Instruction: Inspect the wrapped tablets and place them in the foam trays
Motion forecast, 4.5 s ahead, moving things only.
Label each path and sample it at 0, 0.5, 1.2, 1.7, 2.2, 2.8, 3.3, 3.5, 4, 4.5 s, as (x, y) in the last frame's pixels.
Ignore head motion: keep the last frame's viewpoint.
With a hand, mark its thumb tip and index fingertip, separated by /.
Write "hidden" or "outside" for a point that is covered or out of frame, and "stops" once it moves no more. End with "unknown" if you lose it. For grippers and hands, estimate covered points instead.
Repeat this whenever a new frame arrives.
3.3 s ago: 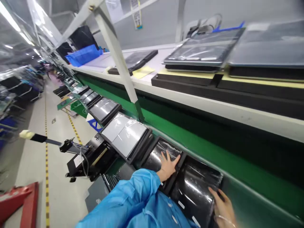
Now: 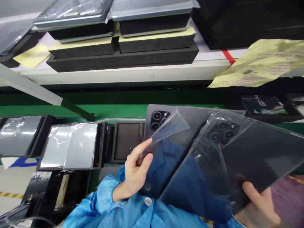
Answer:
dark tablet in clear plastic wrap: (176, 153) (152, 140) (148, 130) (152, 128) (153, 130) (167, 153) (184, 183) (185, 185) (179, 173) (161, 153)
dark tablet in clear plastic wrap: (230, 167) (194, 159) (198, 163) (198, 168) (197, 171) (198, 168) (184, 196) (185, 199) (179, 187) (161, 161)
left hand: (151, 153)/(148, 139) (151, 152)/(146, 134) (152, 148)/(152, 154) (166, 168)/(169, 174) (171, 174)/(171, 179) (169, 164)/(158, 144) (148, 166)/(153, 160) (150, 166)/(158, 162) (141, 159)/(155, 154) (145, 152)/(158, 149)
right hand: (237, 176)/(245, 170) (205, 160)/(211, 147) (201, 165)/(207, 156) (205, 170)/(218, 152) (204, 173)/(214, 156) (198, 175)/(207, 167) (206, 186)/(197, 178) (211, 188)/(200, 181) (194, 174)/(189, 167) (184, 179)/(214, 160)

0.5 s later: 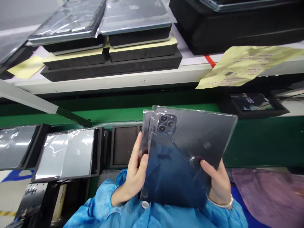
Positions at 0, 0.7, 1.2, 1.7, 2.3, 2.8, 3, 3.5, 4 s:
dark tablet in clear plastic wrap: (147, 142) (142, 133) (146, 130) (148, 133) (160, 154) (177, 182) (177, 183) (172, 173) (154, 154)
dark tablet in clear plastic wrap: (186, 158) (190, 161) (190, 166) (189, 170) (191, 167) (177, 194) (178, 197) (172, 186) (154, 162)
left hand: (145, 154)/(139, 137) (146, 150)/(146, 156) (160, 169)/(163, 175) (165, 174)/(166, 179) (163, 165)/(152, 145) (142, 168)/(148, 162) (144, 167)/(151, 163) (135, 161)/(149, 156) (139, 154)/(151, 150)
right hand: (197, 158)/(203, 146) (193, 163)/(199, 154) (196, 168)/(209, 149) (196, 171)/(206, 154) (192, 174)/(200, 165) (197, 183)/(188, 175) (201, 184)/(191, 178) (186, 173)/(181, 166) (178, 178)/(199, 156)

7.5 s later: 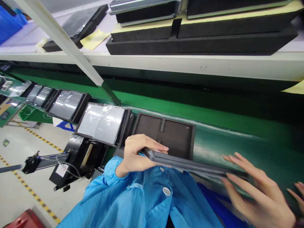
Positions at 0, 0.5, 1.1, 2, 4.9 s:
dark tablet in clear plastic wrap: (192, 164) (187, 155) (200, 167) (205, 172) (195, 148)
dark tablet in clear plastic wrap: (191, 169) (185, 160) (199, 178) (205, 184) (269, 158)
left hand: (170, 164)/(166, 151) (171, 153)/(168, 124) (170, 161)/(177, 154) (175, 170)/(182, 161) (178, 133)/(167, 118)
right hand: (219, 172)/(220, 173) (200, 166)/(203, 160) (225, 184)/(219, 171) (225, 177)/(223, 175) (258, 208)/(260, 146)

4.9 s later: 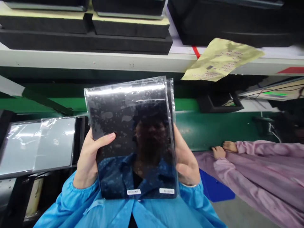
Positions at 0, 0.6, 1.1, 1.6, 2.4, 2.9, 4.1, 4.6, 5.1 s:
dark tablet in clear plastic wrap: (133, 141) (138, 145) (136, 144) (138, 140) (135, 144) (133, 137) (136, 142) (136, 145) (135, 148)
dark tablet in clear plastic wrap: (172, 130) (179, 141) (179, 146) (183, 144) (180, 148) (184, 144) (187, 150) (183, 151) (181, 155)
left hand: (118, 133)/(110, 120) (121, 131)/(117, 118) (120, 132)/(117, 122) (121, 132)/(115, 117) (121, 130)/(115, 117) (112, 133)/(106, 113) (118, 134)/(108, 114) (116, 135)/(107, 116) (119, 136)/(109, 117)
right hand: (171, 168)/(169, 123) (172, 173)/(178, 126) (167, 172)/(181, 124) (170, 171)/(185, 124) (180, 154)/(179, 122) (183, 159)/(182, 123) (187, 159)/(183, 127) (183, 157)/(179, 126) (183, 156)/(176, 125)

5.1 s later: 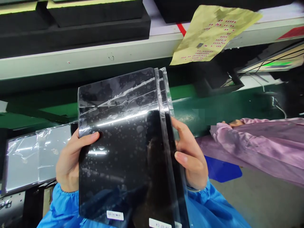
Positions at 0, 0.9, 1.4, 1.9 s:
dark tablet in clear plastic wrap: (123, 151) (119, 145) (112, 139) (110, 138)
dark tablet in clear plastic wrap: (173, 151) (173, 145) (148, 129) (140, 129)
left hand: (105, 140)/(95, 120) (95, 142)/(89, 121) unknown
right hand: (173, 153)/(165, 118) (173, 157)/(169, 123) (157, 124)/(151, 114) (147, 123)/(146, 121)

